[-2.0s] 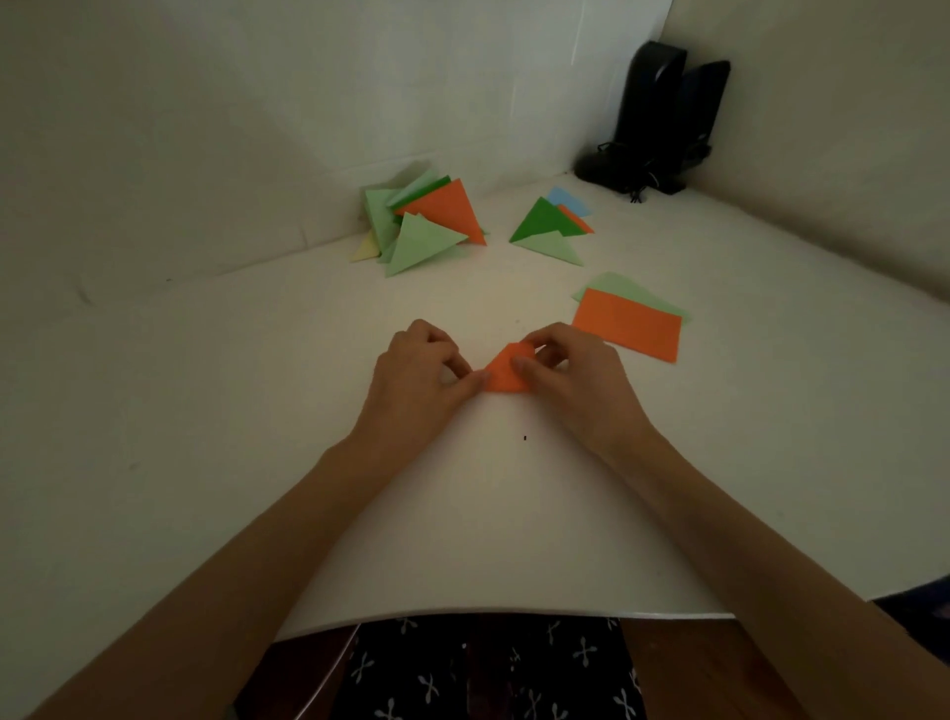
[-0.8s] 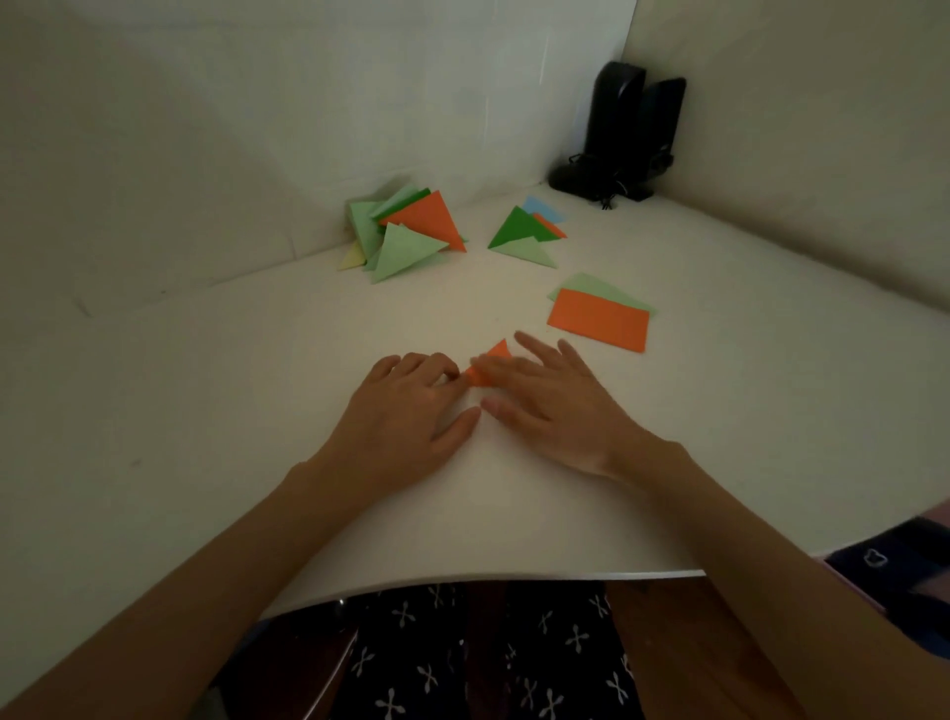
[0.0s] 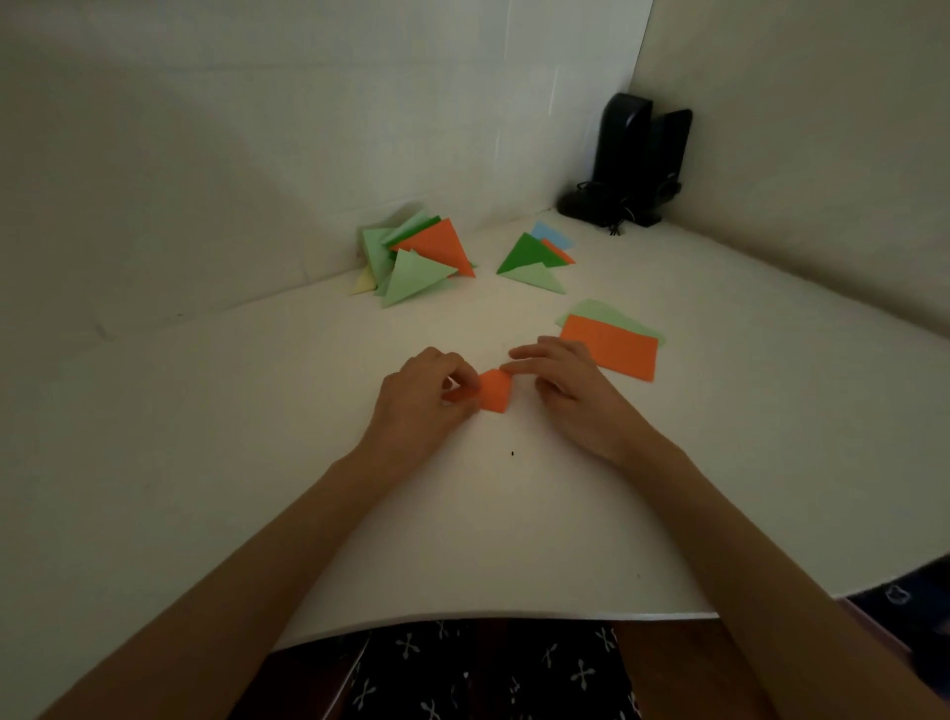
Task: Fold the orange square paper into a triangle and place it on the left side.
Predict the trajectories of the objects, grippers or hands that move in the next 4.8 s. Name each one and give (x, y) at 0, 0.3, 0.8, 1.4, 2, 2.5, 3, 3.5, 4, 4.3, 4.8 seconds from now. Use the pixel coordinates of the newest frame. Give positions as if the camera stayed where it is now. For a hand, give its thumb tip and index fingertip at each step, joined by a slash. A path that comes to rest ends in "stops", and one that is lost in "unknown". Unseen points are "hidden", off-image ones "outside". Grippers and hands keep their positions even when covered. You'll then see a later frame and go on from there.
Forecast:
small orange folded paper: (493, 390) (487, 395) (471, 406) (465, 391) (460, 378) (460, 379) (456, 379) (457, 375) (469, 378) (461, 381) (461, 381)
left hand: (473, 399)/(478, 380) (472, 414)/(474, 410) (454, 424)/(464, 423) (456, 428)/(454, 404) (429, 396)/(439, 388) (444, 396)/(439, 398) (447, 390)/(433, 400) (431, 387)/(431, 382) (435, 411)/(435, 417) (425, 413)/(415, 417) (432, 423)/(426, 418)
right hand: (552, 385)/(505, 373) (550, 396)/(506, 395) (475, 390)/(469, 366) (493, 366)/(464, 345) (468, 377)/(496, 399) (454, 395)/(461, 365) (452, 394)/(466, 392) (471, 359)/(478, 349) (521, 366)/(529, 329) (485, 396)/(472, 381) (460, 342)/(490, 321)

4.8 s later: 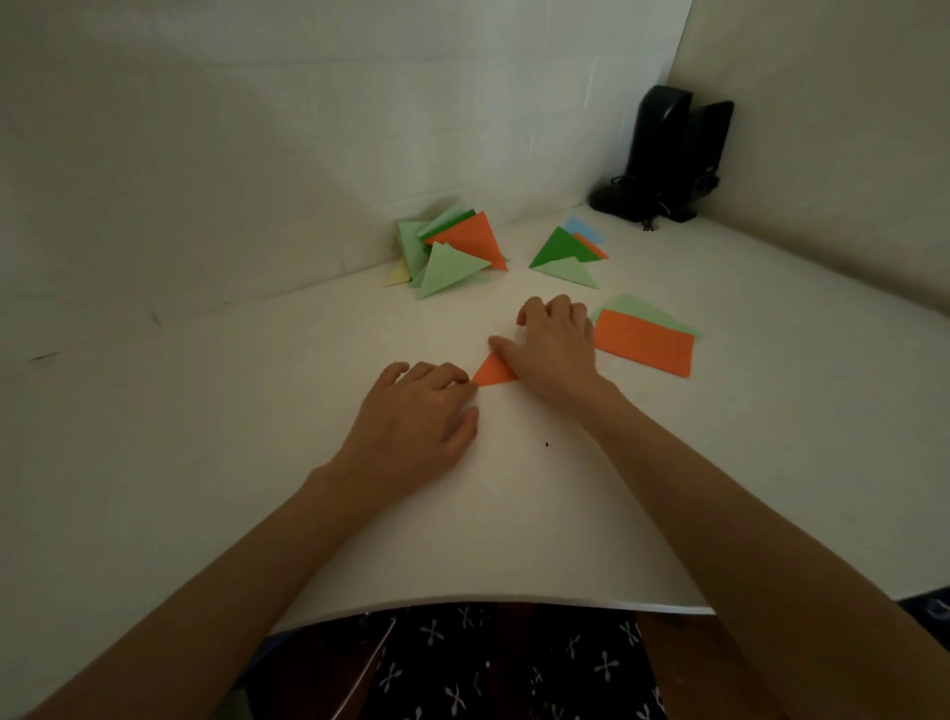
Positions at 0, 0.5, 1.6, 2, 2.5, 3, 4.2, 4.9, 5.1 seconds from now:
small orange folded paper: (497, 371) (531, 307) (557, 286) stops
larger orange paper: (644, 341) (644, 341) (522, 383) (513, 376) (508, 376) (502, 353) (525, 368) (537, 369) (534, 367)
left hand: (468, 412)/(460, 408) (489, 398)/(484, 377) (507, 413)/(497, 390) (498, 403)/(487, 390) (480, 379)/(469, 371) (471, 354)/(475, 325) (496, 365)/(496, 342) (494, 370)/(496, 368) (500, 374)/(493, 379)
right hand: (494, 334)/(523, 314) (522, 322)/(520, 318) (510, 432)/(507, 395) (521, 386)/(509, 387) (522, 366)/(544, 394) (510, 364)/(506, 363) (518, 363)/(535, 343) (528, 361)/(536, 352) (526, 361)/(537, 351)

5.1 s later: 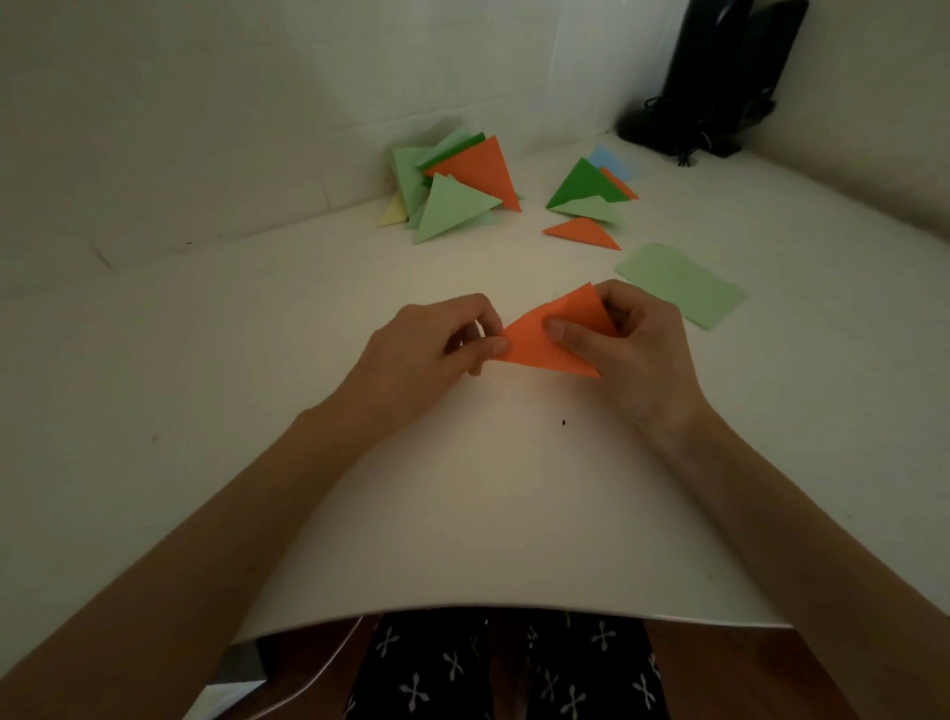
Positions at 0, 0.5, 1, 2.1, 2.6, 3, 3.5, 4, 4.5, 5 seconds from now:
larger orange paper: (554, 333) (564, 273) (568, 283) (530, 283) (525, 285) (502, 302) (523, 319) (522, 330) (519, 326) (518, 321)
left hand: (512, 340)/(503, 346) (513, 311)/(519, 316) (517, 326)/(525, 339) (463, 268)/(485, 272) (509, 307)/(521, 303) (485, 314)/(492, 339) (522, 372)/(509, 359) (493, 391)/(495, 385) (487, 385)/(499, 374) (490, 381)/(512, 369)
right hand: (544, 325)/(558, 313) (525, 325)/(526, 330) (529, 332)/(531, 339) (540, 317)/(544, 334) (534, 319)/(526, 323) (527, 362)/(509, 337) (526, 358)/(514, 336) (525, 365)/(526, 362) (526, 349)/(546, 361) (519, 349)/(545, 361)

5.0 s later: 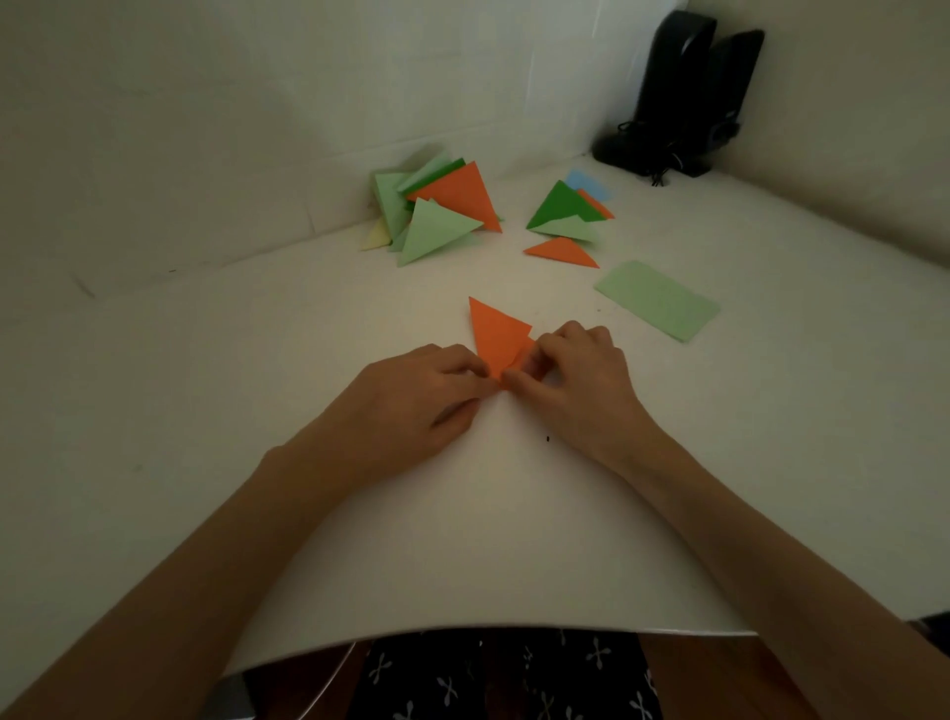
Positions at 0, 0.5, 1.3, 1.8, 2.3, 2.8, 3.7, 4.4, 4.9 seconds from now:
larger orange paper: (500, 340) (508, 353) (513, 350) (510, 353) (514, 353) (511, 350) (511, 346) (521, 366) (519, 360)
left hand: (474, 399)/(496, 387) (487, 401)/(493, 396) (484, 378)/(481, 377) (479, 369)/(464, 377) (468, 368)/(485, 364) (468, 399)/(467, 392) (481, 371)/(477, 365) (445, 378)/(481, 388) (468, 395)/(484, 382)
right hand: (503, 367)/(528, 378) (535, 367)/(521, 343) (513, 381)/(502, 374) (518, 349)/(532, 362) (535, 340)/(556, 347) (547, 349)/(547, 295) (493, 364)/(508, 364) (528, 321)/(517, 313) (507, 336)/(508, 303)

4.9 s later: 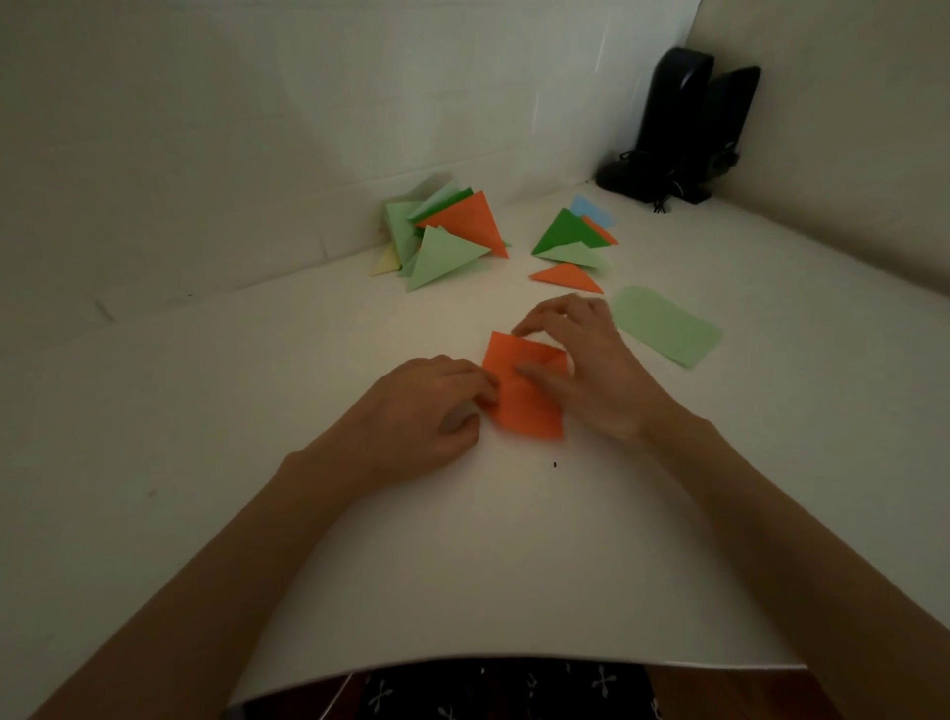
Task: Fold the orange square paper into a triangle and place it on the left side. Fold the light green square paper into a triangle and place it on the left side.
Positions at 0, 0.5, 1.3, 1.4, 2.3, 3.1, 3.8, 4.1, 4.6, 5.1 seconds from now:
larger orange paper: (525, 386) (518, 376) (516, 368) (517, 371) (535, 359) (531, 387) (531, 403) (529, 404) (531, 408) (555, 327)
left hand: (476, 421)/(491, 407) (488, 393)/(475, 393) (474, 404)/(499, 397) (476, 410)/(498, 394) (493, 371)/(496, 345) (507, 379)/(496, 386) (517, 449)/(496, 433) (516, 454)/(491, 433) (516, 481)/(511, 409) (568, 365)/(535, 332)
right hand: (514, 362)/(515, 329) (533, 384)/(546, 402) (589, 415)/(525, 415) (607, 413)/(548, 415) (529, 359)/(540, 325) (527, 374)/(543, 370) (555, 392)/(587, 330) (536, 445)/(519, 391) (541, 461)/(527, 397) (642, 341)/(651, 306)

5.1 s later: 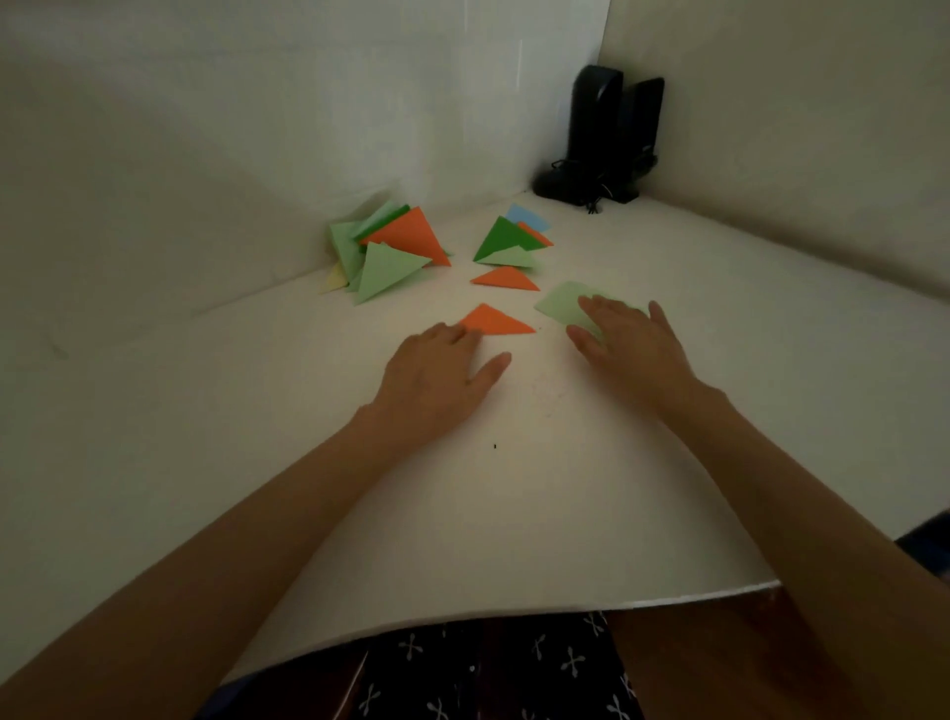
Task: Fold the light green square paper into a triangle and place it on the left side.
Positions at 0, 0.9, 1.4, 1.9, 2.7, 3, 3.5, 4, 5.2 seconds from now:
larger orange paper: (491, 322) (486, 266) stops
light green paper sheet: (579, 306) (539, 331) (443, 346) (452, 346) (441, 379) (431, 374) (443, 337) (432, 306) (460, 401)
left hand: (504, 355)/(477, 330) (470, 342)/(483, 360) (415, 351)/(433, 343) (448, 356)/(460, 327) (456, 351)/(462, 337) (437, 348)/(444, 336) (397, 320)/(388, 303) (438, 335)/(445, 341) (444, 377)/(441, 358)
right hand: (573, 328)/(581, 297) (547, 317)/(566, 337) (471, 383)/(472, 350) (475, 349)/(491, 357) (467, 362)/(490, 371) (477, 355)/(478, 347) (500, 339)/(499, 346) (459, 362)/(459, 343) (483, 361)/(480, 362)

